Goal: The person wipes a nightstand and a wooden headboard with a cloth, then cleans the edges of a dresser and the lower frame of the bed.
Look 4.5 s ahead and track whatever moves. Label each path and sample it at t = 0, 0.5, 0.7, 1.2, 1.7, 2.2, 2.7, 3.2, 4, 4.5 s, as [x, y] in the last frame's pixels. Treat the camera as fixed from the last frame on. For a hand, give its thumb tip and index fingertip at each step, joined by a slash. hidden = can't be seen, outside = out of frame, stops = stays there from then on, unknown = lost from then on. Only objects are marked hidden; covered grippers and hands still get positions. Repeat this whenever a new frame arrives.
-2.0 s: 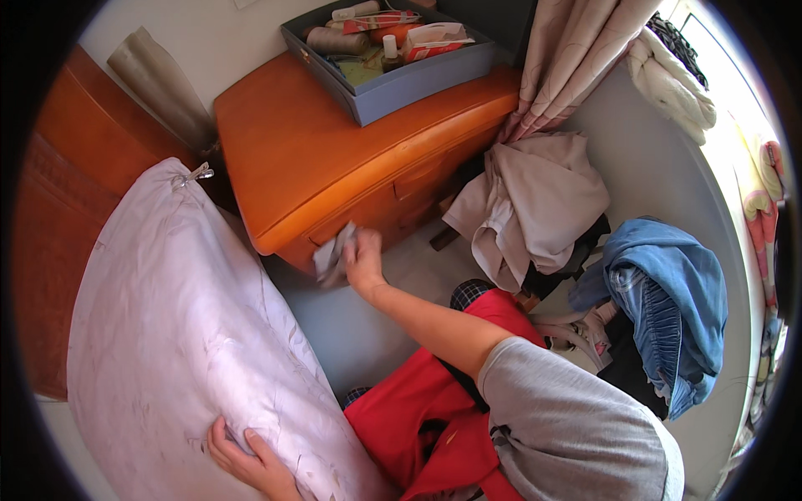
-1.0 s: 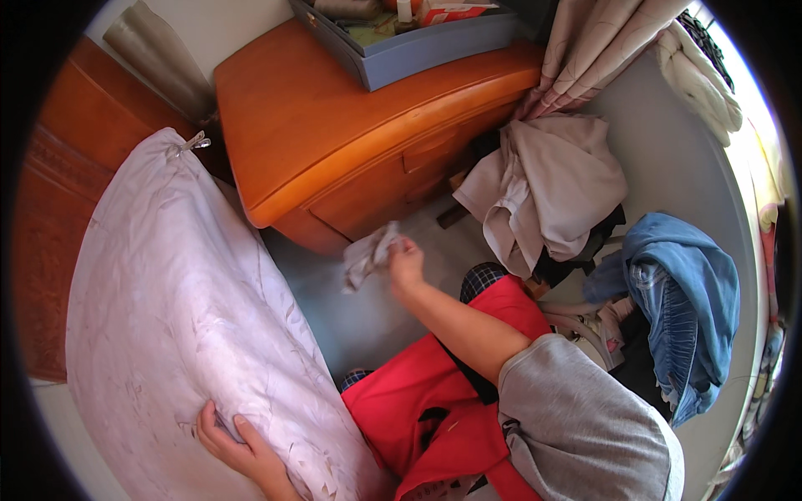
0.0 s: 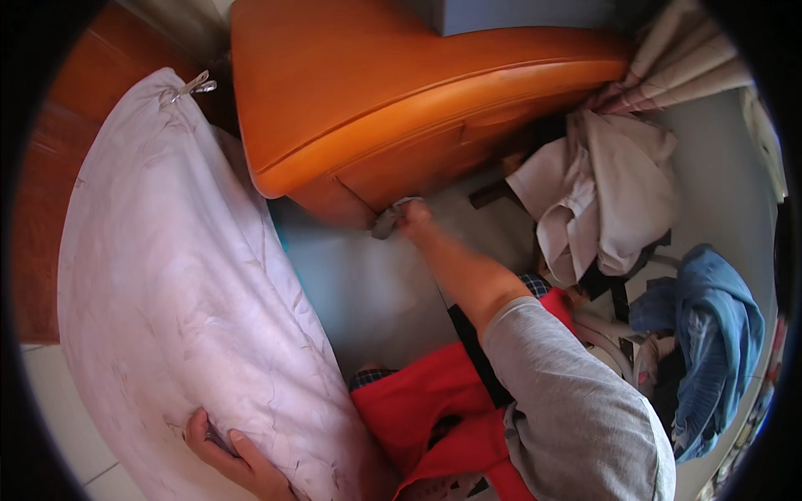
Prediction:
grey cleaning cloth: [391, 217] [387, 215] [362, 215] [357, 219] [364, 222] [336, 339] [351, 229] [245, 213] [379, 205] [308, 267]
left hand: [219, 434]/[192, 415] [221, 426]/[194, 406] [225, 416]/[197, 396] [219, 417]/[194, 399] [210, 422]/[188, 402] [204, 421]/[183, 400] [218, 421]/[194, 400] [232, 419]/[201, 401] [232, 426]/[199, 401] [241, 415]/[202, 399]
right hand: [398, 199]/[393, 197] [386, 202]/[383, 194] [365, 196]/[362, 189] [355, 202]/[351, 192] [374, 219]/[366, 198] [317, 339]/[304, 326] [355, 212]/[344, 206] [283, 247]/[253, 237] [389, 225]/[384, 218] [305, 217]/[270, 226]

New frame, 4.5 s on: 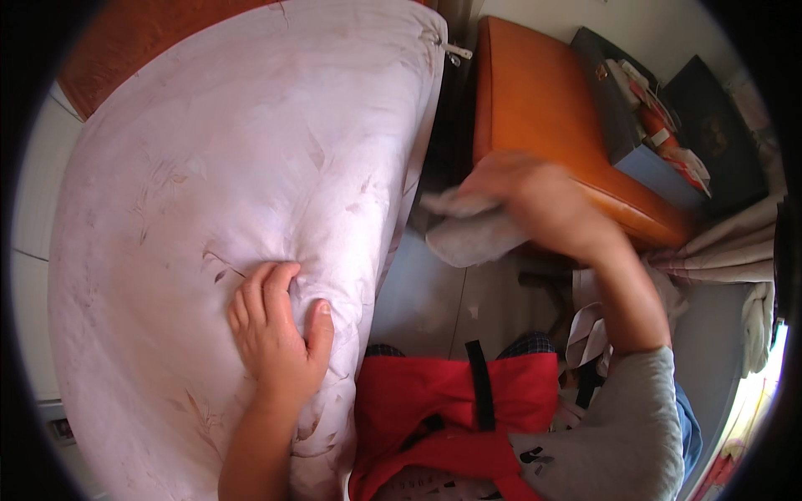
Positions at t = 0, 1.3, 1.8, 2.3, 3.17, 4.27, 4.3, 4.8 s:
grey cleaning cloth: [471, 230] [551, 111] [562, 123] outside hidden hidden hidden hidden
left hand: [310, 307]/[282, 268] outside outside/[292, 500] outside unknown
right hand: [494, 201]/[468, 189] [552, 173]/[548, 124] [557, 175]/[556, 135] outside unknown

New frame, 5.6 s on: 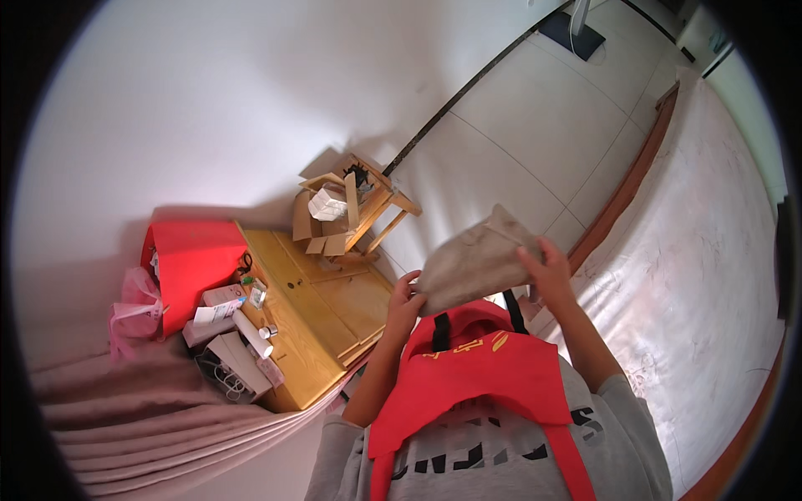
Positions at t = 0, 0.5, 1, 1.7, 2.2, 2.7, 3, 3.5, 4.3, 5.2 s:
grey cleaning cloth: [476, 261] [552, 271] [535, 239] [528, 240] [520, 264] [478, 179] [497, 165] [589, 142] [549, 166] [510, 279]
open cardboard box: [326, 214] [326, 214] [326, 214] [319, 218] [301, 205] stops
left hand: [417, 298]/[412, 275] [383, 243]/[363, 230] [366, 236]/[351, 235] [340, 231]/[346, 231] [333, 209]/[338, 219] [446, 144]/[451, 160] [489, 132]/[500, 144] [562, 138]/[578, 130] [613, 167]/[617, 182] [598, 277]/[595, 301]
right hand: [512, 251]/[515, 250] [571, 267]/[559, 275] [558, 241]/[555, 252] [546, 241]/[540, 251] [531, 279]/[536, 275] [500, 163]/[488, 174] [531, 198]/[530, 207] [597, 145]/[589, 126] [552, 188]/[562, 183] [516, 296]/[513, 296]

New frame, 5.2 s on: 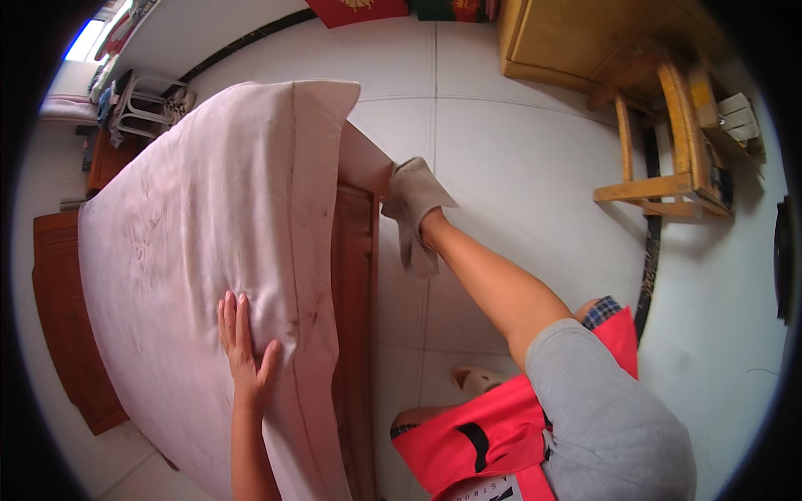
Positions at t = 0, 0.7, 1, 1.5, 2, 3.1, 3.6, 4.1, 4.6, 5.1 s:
grey cleaning cloth: [415, 207] [389, 167] [345, 207] [365, 238] [384, 212] [382, 325] [383, 271] [376, 273] [348, 194] [341, 286]
pink floral bed sheet: [207, 263] [207, 263] [207, 263] [207, 263] [207, 263] [207, 263] [207, 263] [207, 263] [221, 291] [214, 335]
left hand: [265, 342]/[235, 300] [291, 409]/[232, 382] [283, 404]/[234, 367] [282, 395]/[232, 361] [284, 394]/[232, 361] [280, 391]/[232, 362] [280, 385]/[233, 354] [279, 388]/[233, 359] [235, 388]/[234, 369] [214, 416]/[216, 389]
right hand: [384, 190]/[389, 188] [397, 137]/[389, 143] [348, 201]/[351, 182] [361, 220]/[360, 205] [376, 188]/[368, 181] [366, 319]/[364, 298] [359, 268]/[364, 252] [361, 267]/[368, 245] [319, 249]/[321, 227] [327, 326]/[324, 313]

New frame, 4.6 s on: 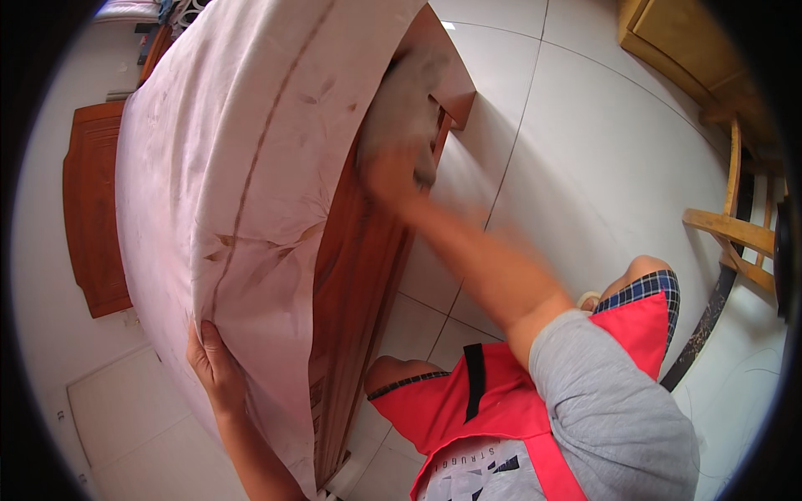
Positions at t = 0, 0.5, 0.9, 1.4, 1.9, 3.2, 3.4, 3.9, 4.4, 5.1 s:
grey cleaning cloth: [405, 113] [368, 223] [344, 303] [341, 276] [369, 259] [361, 279] [350, 317] [387, 327] [447, 173] [438, 136]
pink floral bed sheet: [226, 200] [192, 271] [192, 288] [191, 295] [208, 304] [275, 387] [277, 384] [262, 358] [260, 337] [240, 294]
left hand: [192, 326]/[201, 299] [160, 354]/[175, 321] [158, 349]/[178, 320] [167, 339]/[187, 308] [259, 373]/[186, 352] [250, 427]/[242, 419] [252, 419]/[245, 413] [242, 429]/[241, 422] [239, 433]/[237, 423] [235, 439]/[231, 431]
right hand: [352, 171]/[361, 146] [337, 269]/[337, 252] [343, 339]/[323, 323] [352, 312]/[325, 310] [331, 315]/[311, 299] [365, 301]/[345, 291] [350, 336]/[347, 332] [380, 352]/[372, 343] [438, 193]/[434, 186] [415, 142]/[414, 129]

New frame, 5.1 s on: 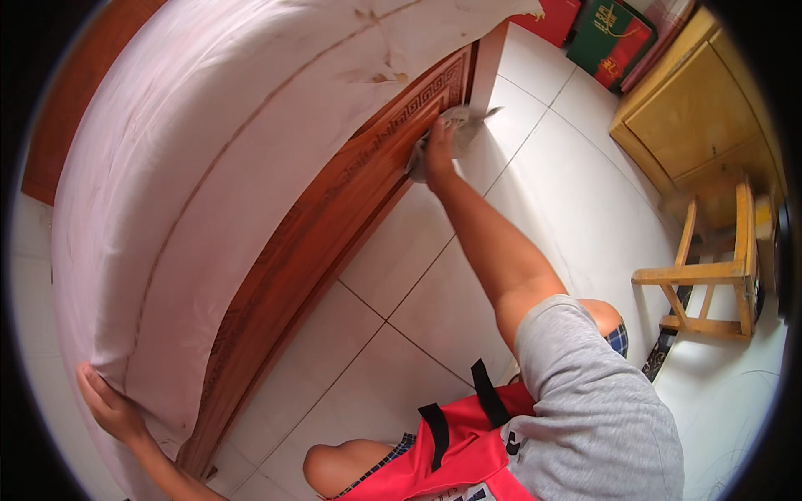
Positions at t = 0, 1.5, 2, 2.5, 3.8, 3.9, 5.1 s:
grey cleaning cloth: [447, 135] [458, 114] [284, 288] [277, 303] [221, 439] [216, 440] [207, 469]
pink floral bed sheet: [175, 188] [188, 157] [165, 189] [165, 265] [83, 360] [76, 354] [145, 369]
left hand: [77, 373]/[77, 364] [74, 381]/[79, 369] [63, 386]/[70, 377] [59, 375]/[74, 381] [216, 460]/[208, 439] [217, 467]/[209, 447] [174, 416]/[178, 424]
right hand: [429, 129]/[426, 124] [423, 94]/[415, 98] [271, 256]/[268, 246] [223, 353]/[208, 325] [107, 436]/[89, 425] [92, 437]/[75, 417] [218, 480]/[197, 477]

